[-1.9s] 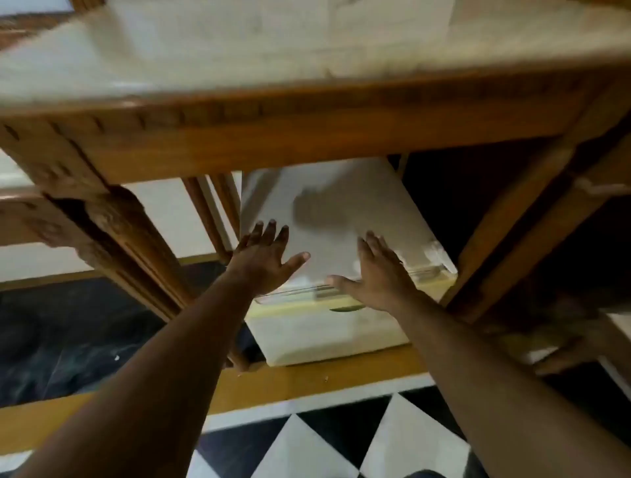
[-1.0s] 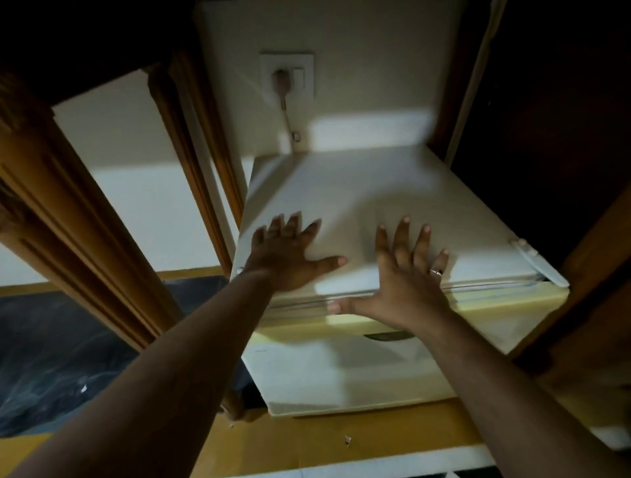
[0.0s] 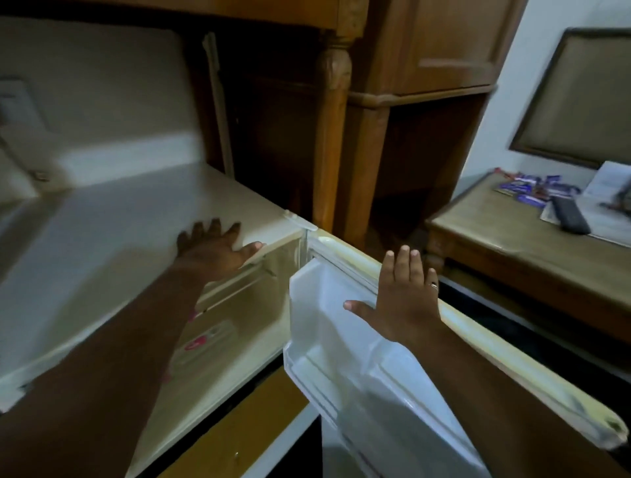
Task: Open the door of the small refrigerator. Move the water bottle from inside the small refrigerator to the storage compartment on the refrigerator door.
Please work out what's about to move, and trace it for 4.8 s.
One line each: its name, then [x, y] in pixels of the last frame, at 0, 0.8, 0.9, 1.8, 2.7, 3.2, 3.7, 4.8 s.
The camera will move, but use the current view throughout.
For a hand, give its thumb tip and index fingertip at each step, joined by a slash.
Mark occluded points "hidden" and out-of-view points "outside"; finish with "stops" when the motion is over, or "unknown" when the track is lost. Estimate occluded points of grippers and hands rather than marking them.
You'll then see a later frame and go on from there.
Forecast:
small refrigerator door: [419, 370] [424, 340] stops
clear water bottle with pink cap: hidden [396, 422] [396, 422] [395, 396] [323, 340] stops
clear water bottle with pink cap: [201, 346] [201, 346] [201, 346] [201, 346] [201, 346] [201, 346] [201, 346] [220, 361]
right hand: [345, 298]/[392, 250] [352, 357]/[357, 351] [391, 376]/[391, 370] [411, 414]/[419, 389] [321, 334]/[335, 320] [249, 360]/[258, 357] [203, 354]/[196, 335] [224, 380]/[217, 350]

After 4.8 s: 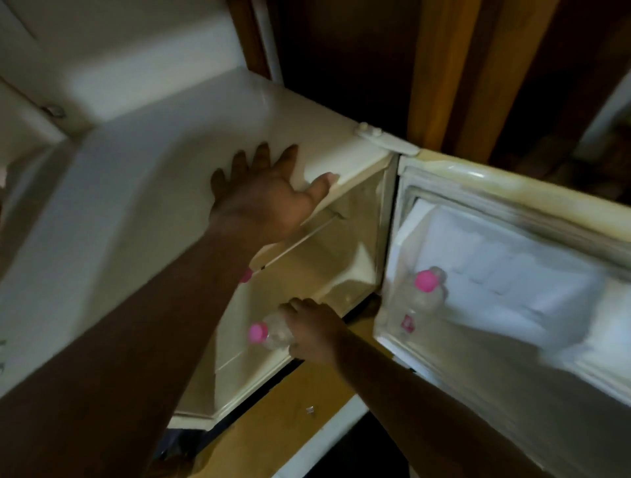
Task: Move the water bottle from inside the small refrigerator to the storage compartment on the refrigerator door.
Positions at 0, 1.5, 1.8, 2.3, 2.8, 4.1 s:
clear water bottle with pink cap: [288, 329] [461, 327] stops
clear water bottle with pink cap: [245, 275] [245, 275] [245, 275] [245, 275] [258, 283] [501, 386]
right hand: [295, 348]/[284, 312] [439, 340]/[467, 318] [406, 348]/[422, 339] [249, 282]/[266, 278] [271, 281]/[275, 288] [478, 336]/[488, 330]

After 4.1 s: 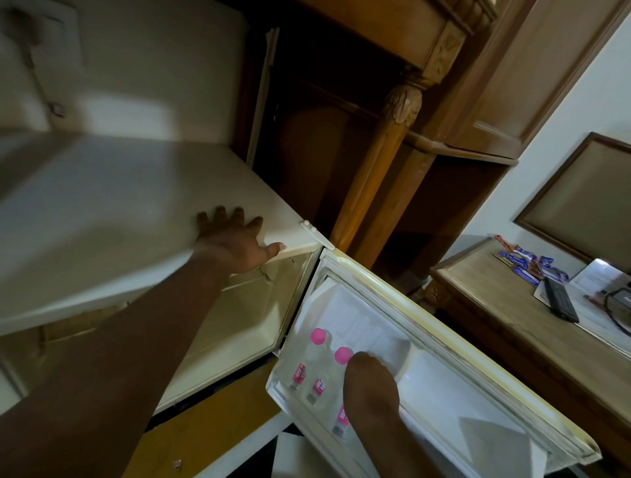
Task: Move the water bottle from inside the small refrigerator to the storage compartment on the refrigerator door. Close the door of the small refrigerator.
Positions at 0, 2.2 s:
small refrigerator door: [419, 389] [302, 387]
left hand: [281, 244]/[258, 215] [197, 253]/[136, 238]
right hand: [341, 371]/[347, 371] [328, 352]/[348, 301]

